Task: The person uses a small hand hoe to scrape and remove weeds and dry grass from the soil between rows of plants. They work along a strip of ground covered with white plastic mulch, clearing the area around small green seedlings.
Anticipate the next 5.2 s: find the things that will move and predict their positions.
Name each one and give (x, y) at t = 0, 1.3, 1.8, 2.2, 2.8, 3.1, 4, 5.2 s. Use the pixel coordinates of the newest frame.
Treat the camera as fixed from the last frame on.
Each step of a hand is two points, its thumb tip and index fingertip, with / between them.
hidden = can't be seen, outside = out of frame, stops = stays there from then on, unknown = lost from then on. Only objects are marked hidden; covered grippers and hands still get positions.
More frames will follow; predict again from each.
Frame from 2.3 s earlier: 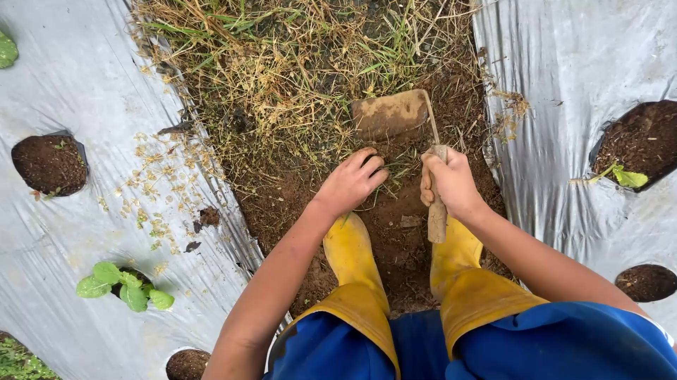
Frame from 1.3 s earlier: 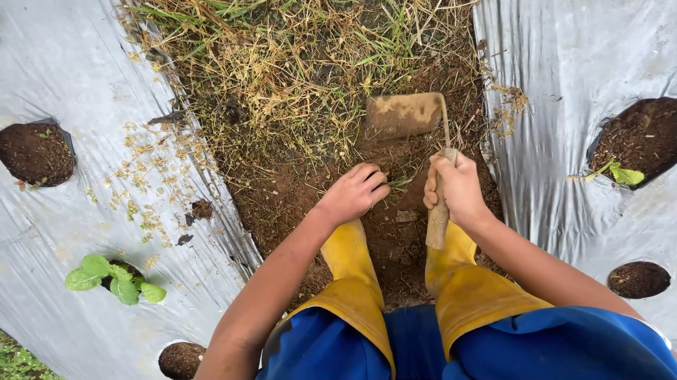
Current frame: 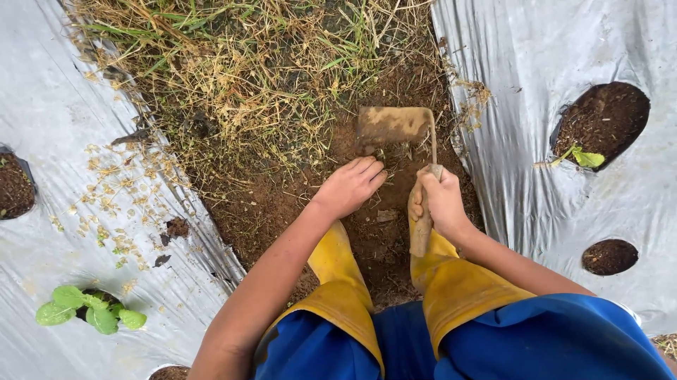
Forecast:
small hand hoe with wooden handle: (402, 125) (414, 115) (402, 124) (389, 129) (413, 86) (373, 111) (309, 121) (320, 91)
left hand: (373, 181)/(380, 176) (365, 171)/(366, 171) (399, 178)/(409, 171) (391, 179)/(399, 173) (365, 180)/(370, 178) (335, 167)/(324, 126) (317, 168)/(317, 172) (320, 172)/(321, 174)
right hand: (418, 172)/(417, 198) (427, 165)/(421, 181) (420, 175)/(419, 199) (413, 176)/(413, 201) (428, 140)/(426, 152) (399, 156)/(397, 170) (348, 163)/(354, 186) (358, 138)/(352, 145)

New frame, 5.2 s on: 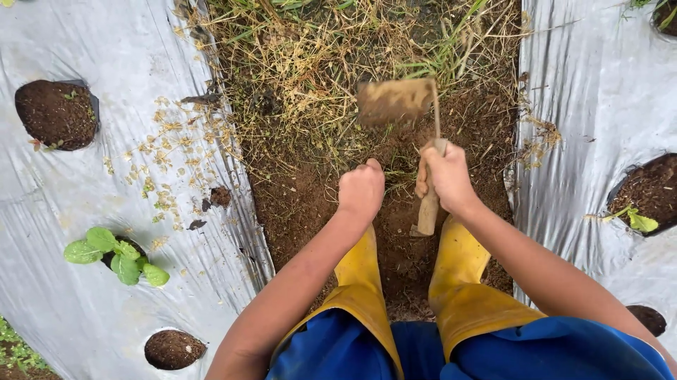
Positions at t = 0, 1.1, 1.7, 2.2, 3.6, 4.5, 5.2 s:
small hand hoe with wooden handle: (403, 100) (401, 112) (432, 104) (461, 77) (412, 60) (340, 142) (403, 62)
left hand: (369, 177)/(370, 179) (385, 165)/(385, 164) (386, 164)/(385, 165) (387, 165)/(387, 166) (378, 181)/(384, 172) (361, 204)/(363, 188) (379, 223)/(383, 210)
right hand: (427, 153)/(420, 159) (427, 161)/(419, 173) (451, 162)/(445, 178) (462, 147)/(453, 167) (443, 111)/(439, 131) (391, 180)/(393, 202) (433, 127)/(429, 147)

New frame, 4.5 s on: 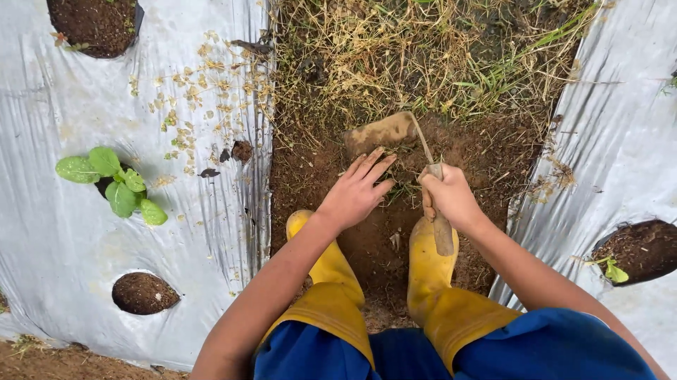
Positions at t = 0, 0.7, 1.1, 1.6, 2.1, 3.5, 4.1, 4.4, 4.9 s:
small hand hoe with wooden handle: (388, 132) (474, 74) (430, 101) (394, 89) (409, 109) (425, 124) (493, 117) (499, 128) (500, 125)
left hand: (383, 197)/(390, 182) (395, 218)/(401, 207) (396, 224)/(398, 211) (401, 224)/(400, 215) (396, 228)/(400, 215) (400, 218)/(400, 212) (401, 234)/(406, 218) (402, 232)/(406, 218) (406, 225)/(408, 215)
right hand: (426, 180)/(423, 201) (480, 142)/(472, 160) (454, 161)/(448, 176) (436, 147)/(440, 170) (450, 162)/(449, 182) (456, 177)/(457, 199) (495, 175)/(486, 188) (507, 183)/(502, 193) (502, 180)/(497, 188)

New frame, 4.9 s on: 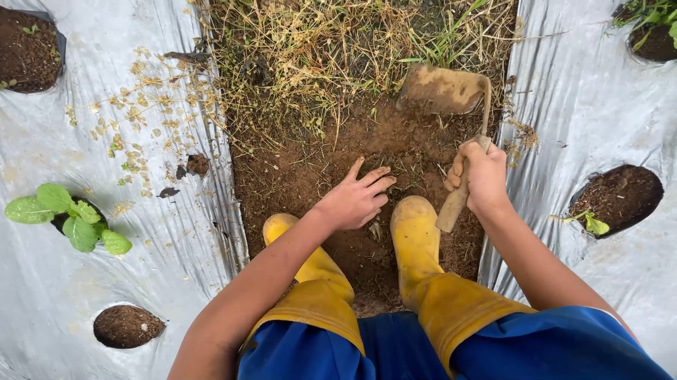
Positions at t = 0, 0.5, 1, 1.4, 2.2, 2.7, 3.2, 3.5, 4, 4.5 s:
small hand hoe with wooden handle: (449, 92) (431, 91) (445, 99) (474, 117) (379, 107) (370, 65) (344, 55) (381, 18) (354, 48) (360, 68)
left hand: (378, 211)/(379, 201) (382, 220)/(387, 213) (379, 215)/(385, 212) (378, 200)/(385, 198) (345, 144)/(346, 128) (328, 119)/(320, 109) (338, 118)/(318, 129) (337, 112)/(317, 124) (323, 115)/(318, 129) (338, 98)/(326, 105)
right hand: (461, 148)/(458, 156) (447, 151)/(444, 164) (457, 157)/(454, 176) (481, 171)/(481, 179) (411, 157)/(407, 164) (393, 121)/(386, 125) (374, 110)/(369, 114) (386, 91)/(381, 92) (370, 111)/(367, 125) (373, 132)/(368, 149)

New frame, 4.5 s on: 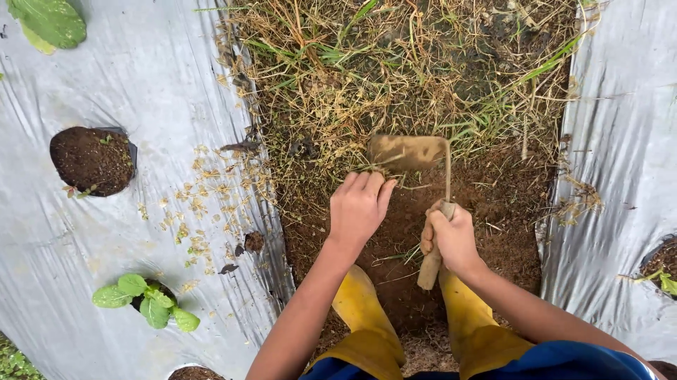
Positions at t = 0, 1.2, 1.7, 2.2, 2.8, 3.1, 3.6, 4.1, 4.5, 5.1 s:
small hand hoe with wooden handle: (415, 153) (459, 119) (417, 161) (404, 153) (422, 104) (366, 151) (360, 154) (350, 161) (379, 153) (432, 107)
left hand: (393, 182)/(380, 187) (377, 191)/(370, 194) (371, 204)/(363, 204) (371, 205)/(348, 196) (357, 210)/(348, 214) (356, 207)/(344, 207) (360, 208)/(347, 204) (373, 221)/(363, 211) (354, 203)/(360, 198) (360, 212)/(358, 217)
right hand: (431, 214)/(428, 235) (449, 193)/(445, 203) (431, 221)/(432, 233) (421, 208)/(422, 216) (438, 170)/(435, 180) (386, 207)/(384, 214) (392, 204)/(387, 210) (388, 210)/(387, 221) (410, 199)/(410, 207) (444, 176)/(443, 191)

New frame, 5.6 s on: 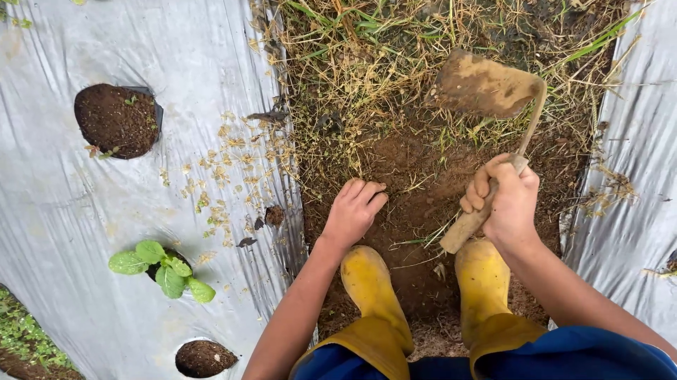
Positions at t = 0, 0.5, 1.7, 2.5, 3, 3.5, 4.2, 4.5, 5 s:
small hand hoe with wooden handle: (492, 88) (442, 52) (396, 132) (359, 160) (378, 151) (370, 127) (352, 52) (344, 111) (345, 114)
left hand: (381, 192)/(380, 199) (376, 193)/(374, 205) (385, 213)/(377, 221) (384, 220)/(378, 230) (312, 167)/(304, 141) (312, 175)/(309, 184) (339, 188)/(332, 200) (329, 182)/(307, 197) (348, 194)/(325, 208)
right hand: (488, 164)/(488, 179) (440, 144)/(438, 158) (432, 183)/(439, 202) (402, 207)/(406, 226) (419, 206)/(423, 222) (408, 181)/(412, 194) (385, 128)/(390, 144) (394, 160)/(404, 180) (395, 158)/(407, 186)

